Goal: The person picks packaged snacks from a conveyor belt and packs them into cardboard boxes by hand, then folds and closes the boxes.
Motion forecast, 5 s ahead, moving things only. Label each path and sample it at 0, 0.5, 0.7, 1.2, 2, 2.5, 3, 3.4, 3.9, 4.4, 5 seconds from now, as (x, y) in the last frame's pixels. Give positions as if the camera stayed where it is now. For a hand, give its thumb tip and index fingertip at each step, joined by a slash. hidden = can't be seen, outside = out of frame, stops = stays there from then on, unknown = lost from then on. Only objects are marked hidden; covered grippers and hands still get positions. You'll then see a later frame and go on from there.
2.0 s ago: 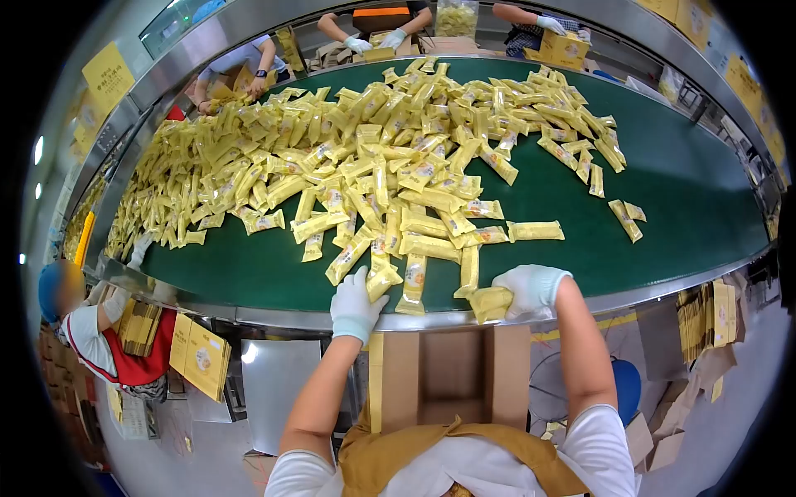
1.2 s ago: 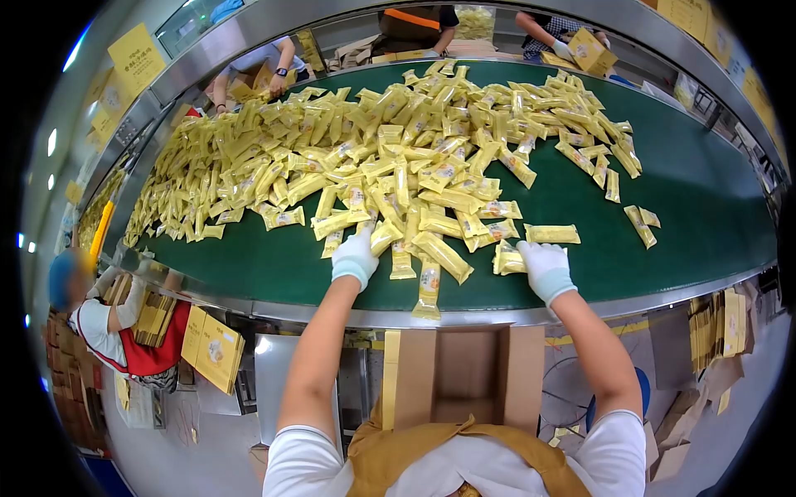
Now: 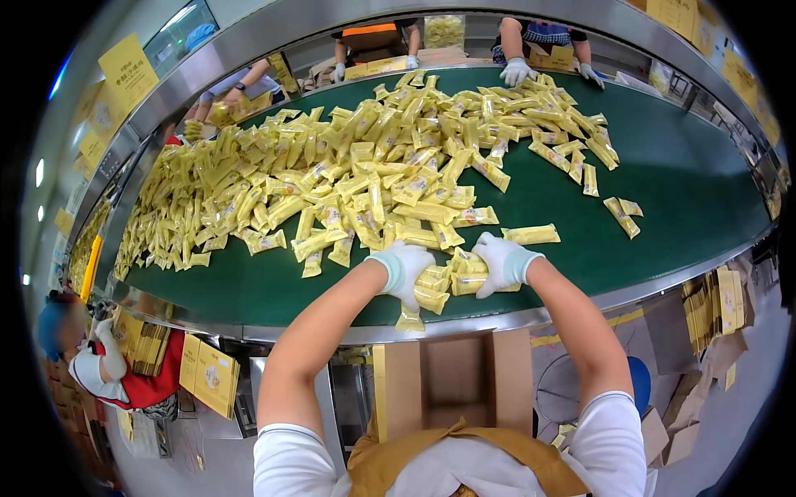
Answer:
bunch of yellow snack packets: (432, 287) (426, 301) (371, 282) (348, 293) (469, 389) (456, 362) stops
bunch of yellow snack packets: (470, 272) (474, 291) (492, 280) (509, 275) (444, 416) (447, 417) (457, 405) stops
bunch of yellow snack packets: hidden hidden hidden hidden hidden hidden hidden hidden (403, 268) (428, 268) (399, 248)
bunch of yellow snack packets: hidden hidden hidden hidden hidden hidden hidden hidden (489, 259) (530, 267) (479, 276)
left hand: (411, 311)/(427, 267) (407, 328)/(414, 281) (373, 316)/(355, 267) (360, 318)/(319, 269) (458, 393)/(470, 344) (463, 372)/(479, 338) (420, 329)/(421, 301) (420, 282)/(398, 246) (405, 306)/(413, 270) (421, 288)/(412, 259) (403, 271)/(388, 249)
right hand: (480, 298)/(477, 258) (486, 316)/(482, 279) (495, 306)/(498, 267) (498, 298)/(525, 239) (448, 426)/(435, 393) (450, 416)/(447, 406) (469, 292)/(462, 276) (412, 257)/(402, 214) (488, 302)/(484, 266) (532, 278)/(532, 245) (489, 283)/(487, 268)

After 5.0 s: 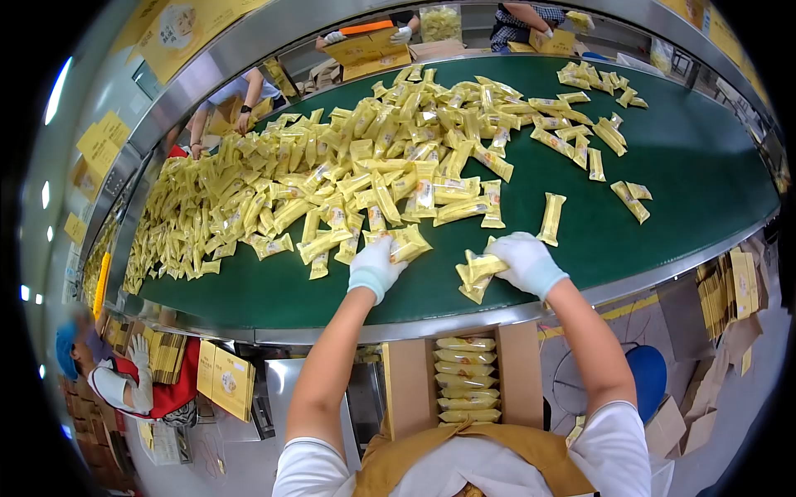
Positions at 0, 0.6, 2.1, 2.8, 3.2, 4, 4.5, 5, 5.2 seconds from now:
bunch of yellow snack packets: (403, 245) (422, 276) (417, 259) (392, 362) (476, 370) (464, 357) stops
bunch of yellow snack packets: (484, 270) (482, 290) (498, 271) (448, 409) (454, 416) (468, 402) stops
bunch of yellow snack packets: hidden hidden hidden hidden hidden hidden (479, 206) (531, 258) (531, 271)
left hand: (408, 268)/(392, 247) (429, 301)/(413, 258) (425, 287)/(406, 237) (349, 345)/(403, 311) (470, 384)/(479, 337) (359, 251)/(348, 222) (392, 254)/(375, 224) (396, 292)/(382, 263) (358, 297)/(342, 280)
right hand: (495, 276)/(492, 261) (487, 315)/(484, 269) (499, 300)/(507, 242) (462, 423)/(442, 384) (464, 414)/(442, 399) (534, 246)/(537, 220) (453, 240)/(457, 205) (537, 291)/(520, 269) (525, 298)/(522, 275)

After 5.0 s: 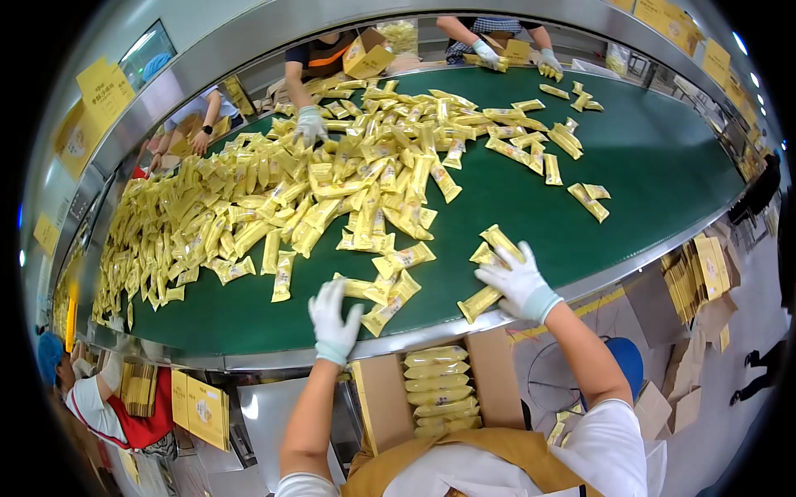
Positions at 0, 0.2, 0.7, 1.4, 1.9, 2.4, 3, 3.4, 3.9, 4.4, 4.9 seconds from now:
yellow cardboard box: (439, 391) (439, 391) (439, 391) (439, 391) (439, 391) (439, 391) (439, 391) (439, 391) (439, 391) (446, 413) (489, 320)
bunch of yellow snack packets: (437, 369) (437, 369) (437, 369) (437, 369) (437, 369) (437, 369) (437, 369) (437, 369) (437, 369) (452, 386) (511, 310)
bunch of yellow snack packets: (493, 266) (493, 278) (497, 235) (497, 267) (397, 273) (449, 275) (465, 324) (421, 434) (437, 429) (453, 435) (467, 326)
left hand: (361, 309)/(345, 282) (324, 317)/(307, 301) (324, 317)/(313, 308) stops
right hand: (501, 297)/(482, 278) (490, 305)/(485, 283) (502, 256)/(510, 239) (492, 290)/(507, 247) (407, 299)/(392, 263) (460, 307)/(453, 260) (472, 365)/(466, 283) (439, 452)/(408, 403) (450, 379)/(459, 353) (481, 363)/(478, 351) (550, 306)/(553, 304)

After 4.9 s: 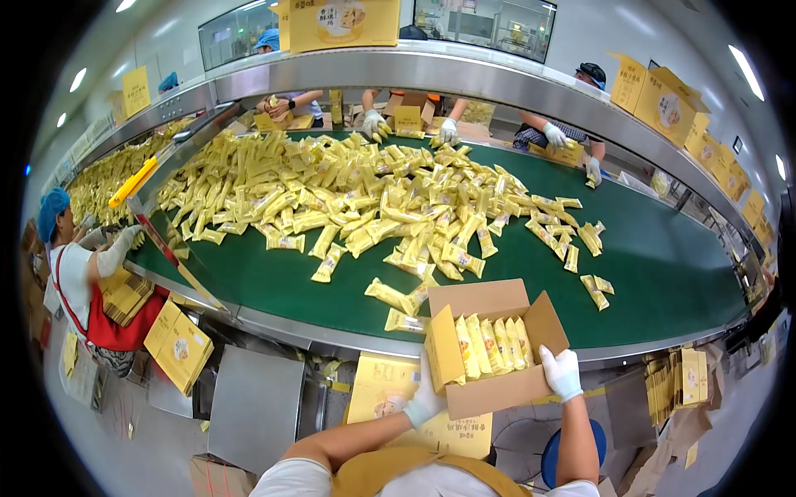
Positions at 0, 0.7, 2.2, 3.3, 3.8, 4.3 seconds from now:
yellow cardboard box: (494, 348) (518, 68) hidden hidden hidden hidden
yellow cardboard box: (417, 408) (417, 408) (429, 411) (423, 406) (430, 406) (449, 382)
left hand: (463, 385)/(440, 348) (475, 37)/(469, 39) (350, 368)/(360, 361) (411, 429)/(396, 420) (433, 413)/(441, 381) (419, 386)/(420, 330)
right hand: (544, 350)/(547, 352) (558, 68)/(573, 50) (516, 393)/(517, 382) (452, 425)/(468, 407) (458, 419)/(504, 360) (513, 378)/(515, 364)

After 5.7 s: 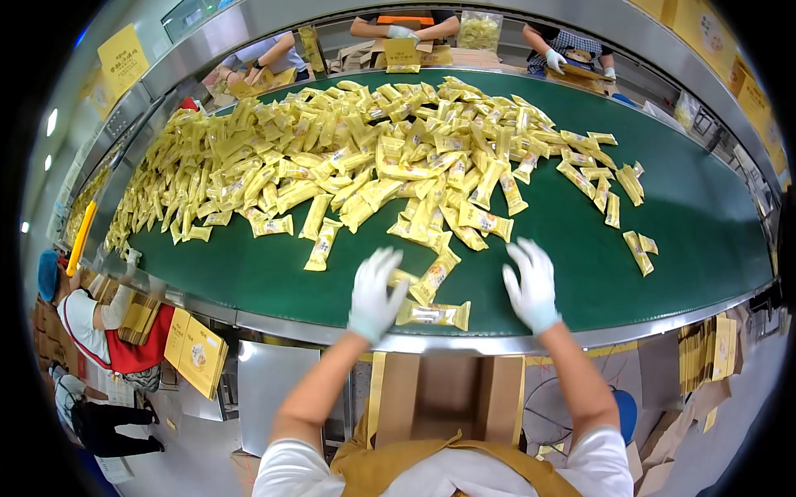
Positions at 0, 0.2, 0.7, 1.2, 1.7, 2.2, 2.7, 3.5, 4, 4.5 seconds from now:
bunch of yellow snack packets: hidden hidden (433, 307) (452, 309) (453, 314) (389, 293) (397, 265) (355, 284) (394, 299) (398, 306)
bunch of yellow snack packets: hidden hidden hidden (516, 307) (475, 275) (527, 288) (476, 232) (495, 306) (489, 269) (489, 298)
left hand: (406, 282)/(395, 254) (431, 195)/(415, 183) (455, 257)/(453, 221) (452, 317)/(458, 281) (447, 334)/(455, 299) (393, 315)/(393, 282) (437, 274)/(434, 248) (364, 316)/(337, 270) (368, 322)/(395, 286) (393, 339)/(395, 274)
right hand: (507, 271)/(512, 247) (469, 198)/(476, 183) (479, 246)/(486, 232) (522, 326)/(531, 301) (471, 296)/(485, 277) (524, 304)/(531, 282) (477, 240)/(489, 224) (498, 336)/(513, 290) (478, 296)/(504, 265) (491, 331)/(500, 268)

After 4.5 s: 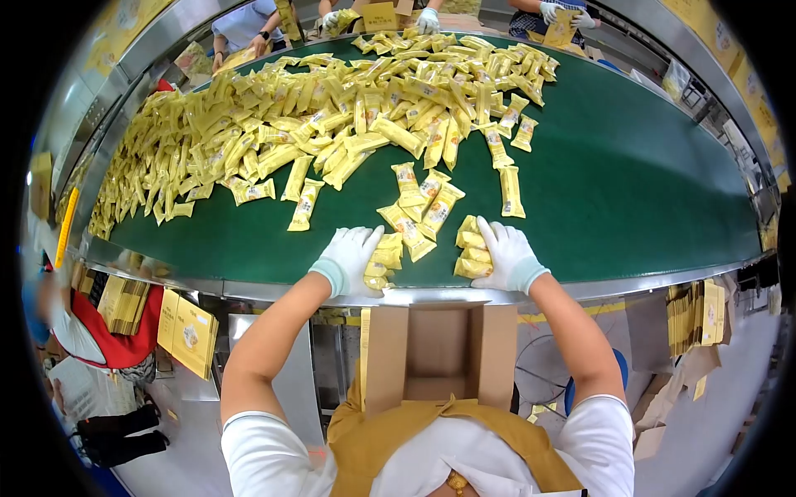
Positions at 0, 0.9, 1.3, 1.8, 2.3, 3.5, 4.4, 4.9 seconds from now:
bunch of yellow snack packets: (383, 260) (464, 362) (462, 350) (442, 333) stops
bunch of yellow snack packets: (474, 248) (422, 384) (422, 385) (421, 385) (437, 375) stops
bunch of yellow snack packets: hidden hidden hidden hidden (304, 204) (388, 236) (432, 274) (420, 253)
bunch of yellow snack packets: (511, 191) (511, 191) (511, 191) (511, 191) (510, 191) (519, 238) (484, 265) (498, 210)
left hand: (380, 293)/(379, 227) (457, 371)/(475, 320) (446, 349)/(460, 314) (445, 363)/(455, 315) (331, 182)/(315, 158) (377, 241)/(372, 220) (416, 285)/(424, 262) (410, 268)/(422, 245)
right hand: (478, 281)/(483, 218) (425, 393)/(413, 364) (430, 401)/(424, 373) (434, 399)/(431, 376) (505, 190)/(513, 172) (520, 258)/(533, 233) (504, 267)/(490, 253) (491, 227)/(507, 216)

